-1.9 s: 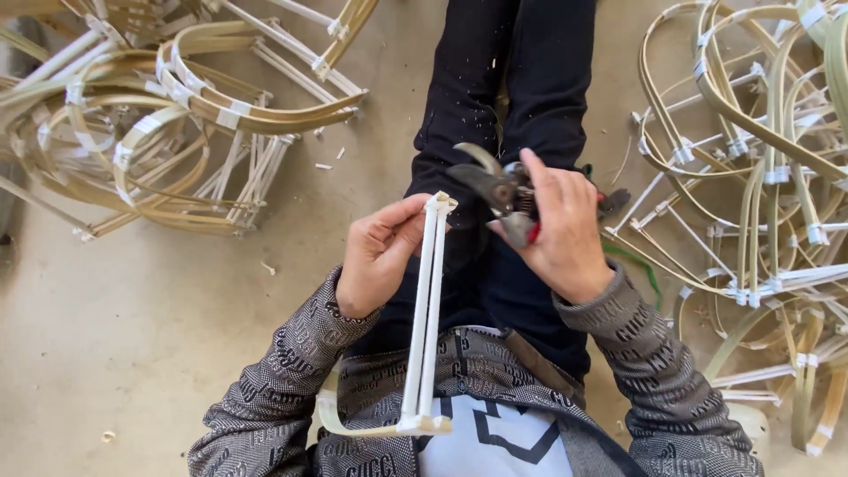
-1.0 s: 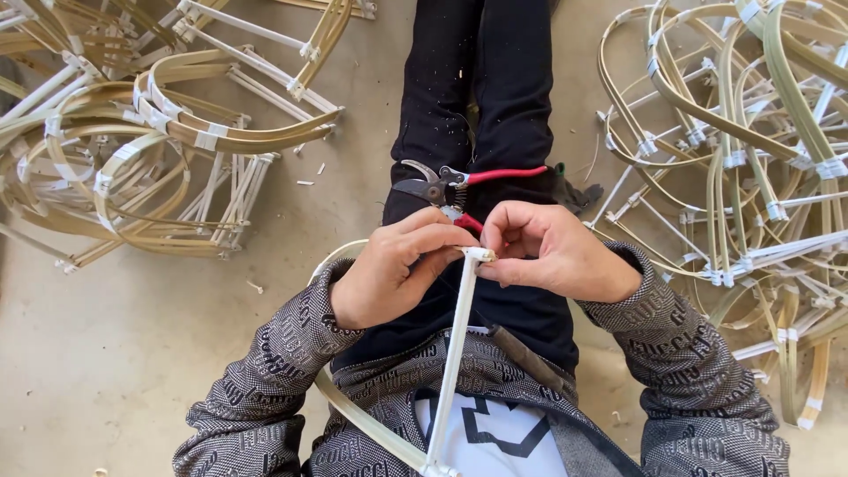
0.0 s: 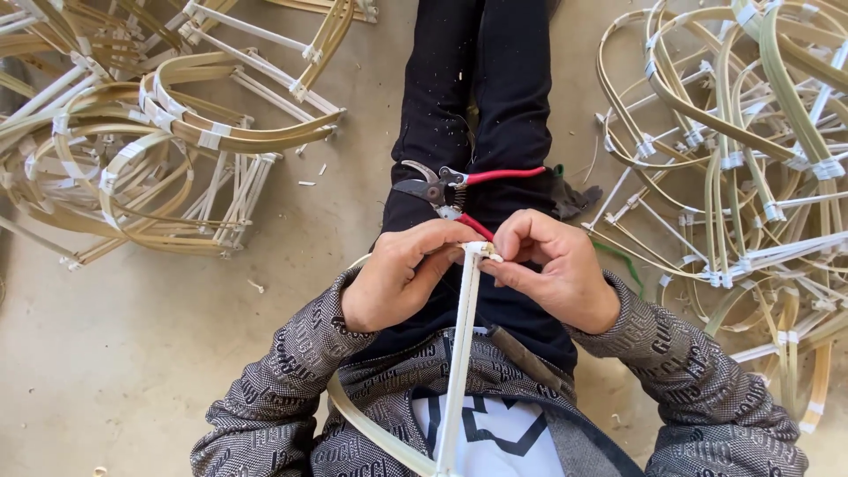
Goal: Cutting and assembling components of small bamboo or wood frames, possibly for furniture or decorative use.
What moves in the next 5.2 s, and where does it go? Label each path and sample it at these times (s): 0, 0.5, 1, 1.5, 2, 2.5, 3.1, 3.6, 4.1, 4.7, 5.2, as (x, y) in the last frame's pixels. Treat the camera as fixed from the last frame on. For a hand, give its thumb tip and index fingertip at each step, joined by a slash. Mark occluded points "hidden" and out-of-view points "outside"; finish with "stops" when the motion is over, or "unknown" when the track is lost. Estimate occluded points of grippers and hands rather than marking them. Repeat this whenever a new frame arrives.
green-handled scissors: hidden (585, 300) (585, 300) (585, 300) (585, 300) (585, 300) (585, 300) (585, 300) (573, 296) (586, 281) (460, 281)
U-shaped bamboo frame with white crossbars: (424, 358) (482, 150) (453, 126) (426, 130) (410, 122) (409, 127) (427, 145) (390, 122) (362, 111) (377, 102) (332, 116)
left hand: (456, 252)/(473, 240) (408, 190)/(406, 116) (380, 182)/(395, 160) (343, 190)/(348, 174) (332, 184)/(341, 187) (346, 189)/(356, 188) (360, 186)/(371, 184) (268, 188)/(298, 160) (340, 195)/(321, 167) (417, 203)/(405, 185) (422, 217)/(414, 208)
right hand: (493, 267)/(506, 254) (616, 227)/(647, 185) (413, 175)/(419, 130) (358, 206)/(363, 187) (365, 219)/(370, 212) (358, 214)/(363, 206) (379, 238)/(384, 229) (581, 155)/(604, 109) (566, 318)/(585, 292) (562, 303)/(565, 265) (441, 301)/(448, 260)

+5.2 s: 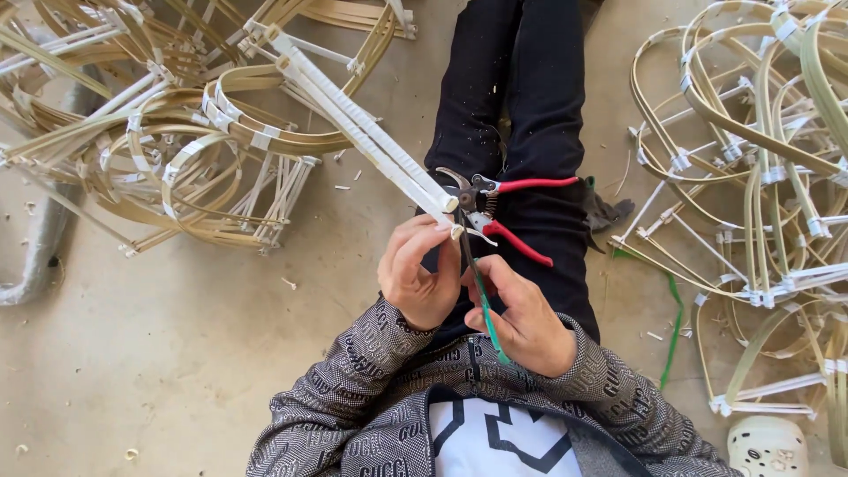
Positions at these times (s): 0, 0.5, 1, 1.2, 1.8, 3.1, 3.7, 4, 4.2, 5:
green-handled scissors: (482, 298) (500, 300) (500, 292) (598, 274) (601, 323) hidden (601, 309) stops
wooden-handled knife: (518, 341) (518, 341) (518, 341) (518, 341) (518, 341) (518, 341) (486, 331) (469, 326) (498, 306) (544, 344)
U-shaped bamboo frame with white crossbars: (364, 133) (418, 119) (402, 120) (373, 99) (422, 258) (384, 266) (431, 330) (446, 333) (437, 335) (444, 322)
left hand: (447, 232)/(439, 224) (465, 232)/(470, 217) (456, 224)/(449, 201) (397, 201)/(381, 170) (332, 165)/(333, 113) (365, 244)/(380, 238) (399, 286)/(425, 284) (407, 291)/(432, 289) (407, 291)/(432, 288) (420, 276)/(445, 275)
right hand: (463, 316)/(472, 275) (483, 329)/(476, 280) (481, 311)/(499, 294) (570, 282)/(573, 263) (596, 310)/(592, 262) (498, 296)/(495, 263) (473, 310)/(465, 266) (455, 321)/(451, 297) (464, 297)/(463, 279) (483, 283)/(472, 282)

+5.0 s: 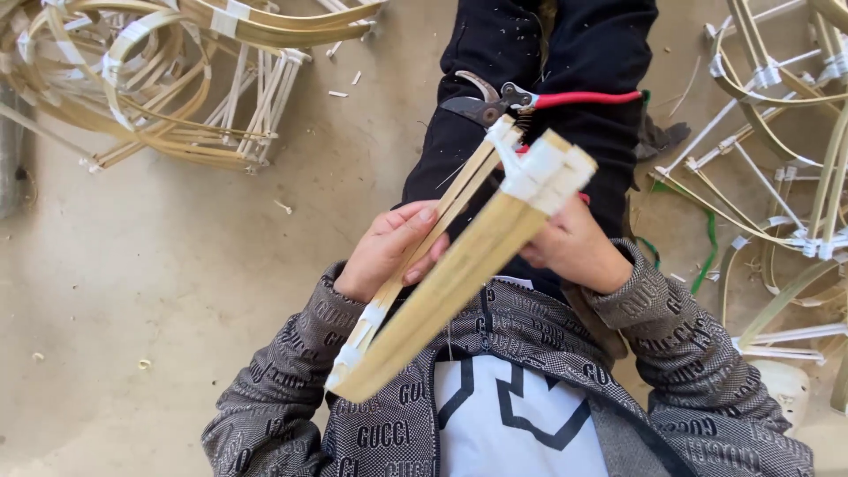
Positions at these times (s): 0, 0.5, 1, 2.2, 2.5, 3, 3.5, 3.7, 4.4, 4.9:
red-handled pruning shears: (522, 117) (522, 117) (522, 117) (522, 117) (522, 117) (522, 117) (527, 120) (542, 145) (755, 198) (544, 222)
wooden-handled knife: (570, 285) (570, 242) (522, 279) (525, 268) stops
U-shaped bamboo frame with white crossbars: (457, 258) (416, 159) (550, 212) (517, 121) (538, 158) (424, 242) (417, 320) (407, 323) (421, 326) (425, 326)
left hand: (431, 205)/(460, 203) (437, 253)/(465, 234) (441, 247)/(464, 212) (409, 236)/(397, 171) (433, 287)/(466, 269) (486, 141)/(508, 87) (454, 192)/(481, 156) (445, 195)/(468, 167) (457, 206)/(478, 181) (460, 211)/(483, 183)
right hand: (506, 215)/(492, 213) (552, 177)/(528, 128) (480, 245)/(475, 199) (536, 145)/(533, 101) (524, 134)/(537, 106) (474, 190)/(479, 153) (540, 152)/(543, 78) (564, 178)/(567, 92) (637, 189)/(669, 150) (545, 241)/(543, 170)

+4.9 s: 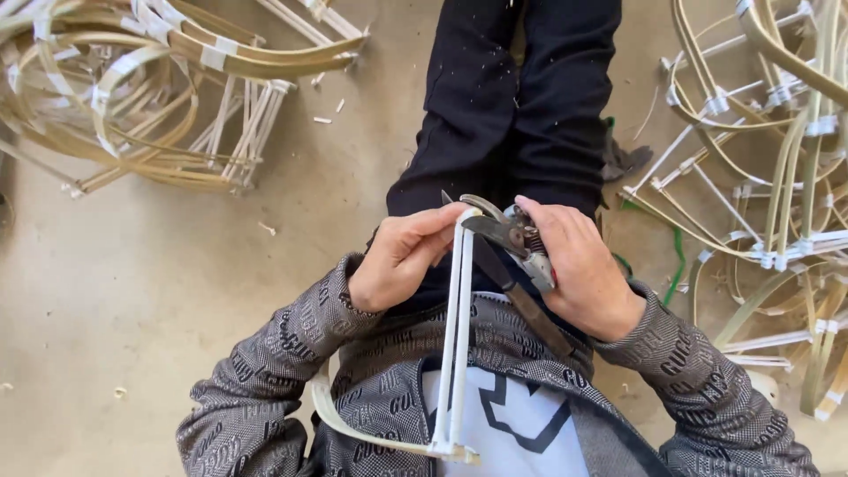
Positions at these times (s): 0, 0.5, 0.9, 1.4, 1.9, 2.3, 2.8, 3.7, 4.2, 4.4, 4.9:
red-handled pruning shears: (530, 244) (545, 190) (517, 166) (517, 166) (517, 166) (517, 166) (517, 167) (585, 171) (803, 205) (545, 216) (538, 240)
U-shaped bamboo frame with white crossbars: (417, 344) (406, 260) (448, 189) (496, 224) hidden hidden hidden hidden hidden hidden hidden
U-shaped bamboo frame with white crossbars: (252, 32) (252, 32) (252, 32) (252, 32) (252, 32) (251, 26) (155, 48) (156, 171) (393, 331) (407, 342) (404, 327)
left hand: (451, 233)/(472, 207) (383, 157)/(391, 123) (364, 185)/(340, 107) (460, 288)/(490, 196) (374, 66)/(360, 15) (336, 65)/(341, 68) (262, 86)/outside (260, 25)/(293, 30) (454, 208)/(475, 191) (462, 216)/(483, 202) (462, 234)/(485, 209)
right hand: (530, 262)/(528, 196) (520, 218)/(548, 151) (515, 200)/(516, 157) (511, 198)/(511, 175) outside (569, 188)/(583, 141) (536, 197)/(529, 120) (552, 191)/(563, 125) (674, 174)/(723, 126) (549, 219)/(548, 166) (522, 268)/(524, 193)

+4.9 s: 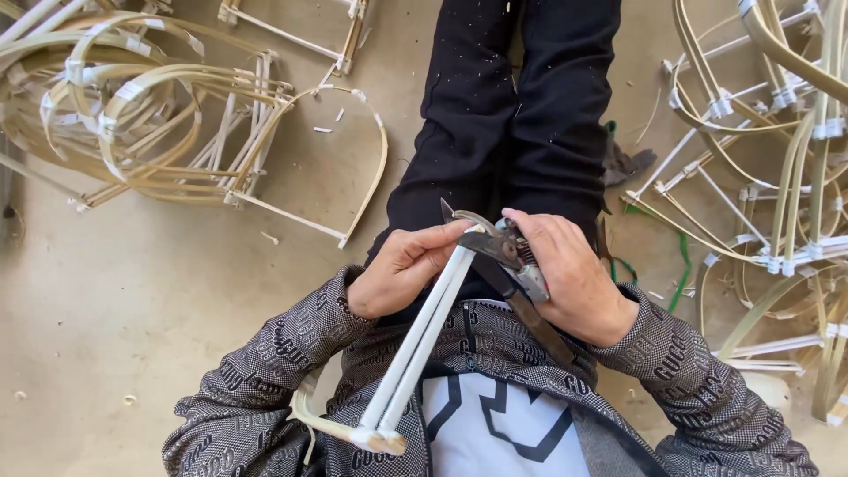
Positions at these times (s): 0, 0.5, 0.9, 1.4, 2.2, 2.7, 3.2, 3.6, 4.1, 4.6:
red-handled pruning shears: (519, 257) (522, 233) (595, 171) (526, 195) (585, 216) (521, 257) (529, 220) (517, 163) stops
U-shaped bamboo frame with white crossbars: (391, 344) (403, 350) (415, 184) (426, 337) (407, 349) (406, 365) (410, 345) (355, 209) (518, 155) (554, 154)
left hand: (452, 248)/(474, 223) (455, 243)/(481, 222) (315, 166)/(303, 100) (475, 232)/(492, 196) (447, 231)/(464, 209) (456, 252)/(478, 227) (449, 232)/(470, 210) (295, 137)/(291, 88) (440, 284)/(469, 228) (435, 291)/(450, 282)
right hand: (513, 281)/(510, 207) (516, 234)/(517, 203) (541, 218)/(543, 163) (477, 231)/(483, 183) (553, 232)/(566, 176) (508, 271)/(506, 204) (520, 220)/(528, 201) (506, 226)/(539, 134) (533, 187)/(518, 169) (556, 175)/(538, 149)

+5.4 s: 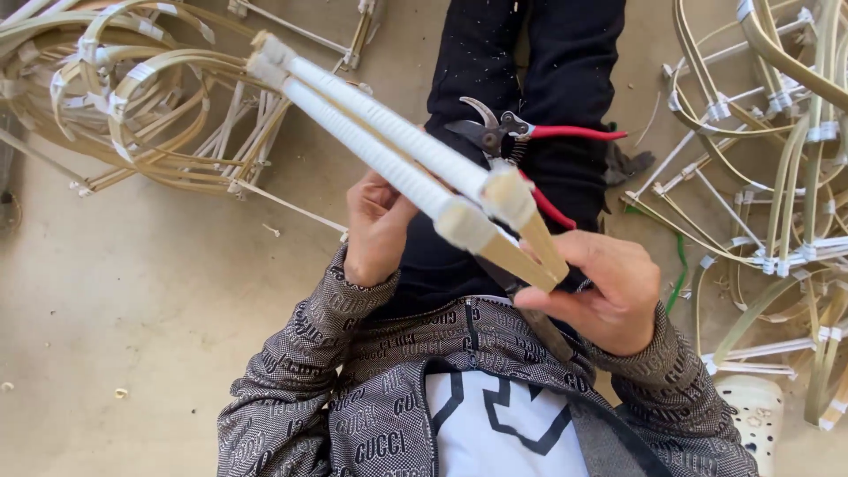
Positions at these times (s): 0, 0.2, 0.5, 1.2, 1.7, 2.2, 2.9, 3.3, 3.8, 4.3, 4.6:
red-handled pruning shears: (517, 151) (517, 151) (517, 151) (517, 151) (517, 151) (517, 151) (515, 157) (568, 172) (597, 206) (521, 252) (527, 254)
U-shaped bamboo frame with white crossbars: (424, 172) (436, 165) (604, 117) hidden hidden hidden hidden hidden hidden hidden hidden
U-shaped bamboo frame with white crossbars: (315, 166) (315, 166) (315, 166) (353, 141) (525, 79) (520, 164) (361, 265) (390, 339) (401, 334) (404, 348) (405, 354)
left hand: (422, 187)/(416, 145) (436, 194)/(436, 153) (417, 184)/(418, 139) (356, 105)/(351, 87) (480, 298)/(501, 294) (390, 216)/(407, 166) (399, 173)/(418, 144) (439, 230)/(460, 218) (452, 223)/(472, 207) (459, 236)/(478, 214) (469, 251)/(493, 233)
right hand: (516, 294)/(536, 243) (509, 322)/(528, 273) (674, 218)/(658, 216) (637, 191)/(624, 170) (624, 164)/(585, 133) (557, 176)/(562, 144) (498, 195)/(520, 115) (558, 187)/(569, 123) (545, 219)/(569, 153) (520, 277)/(519, 202) (512, 273)/(517, 204)

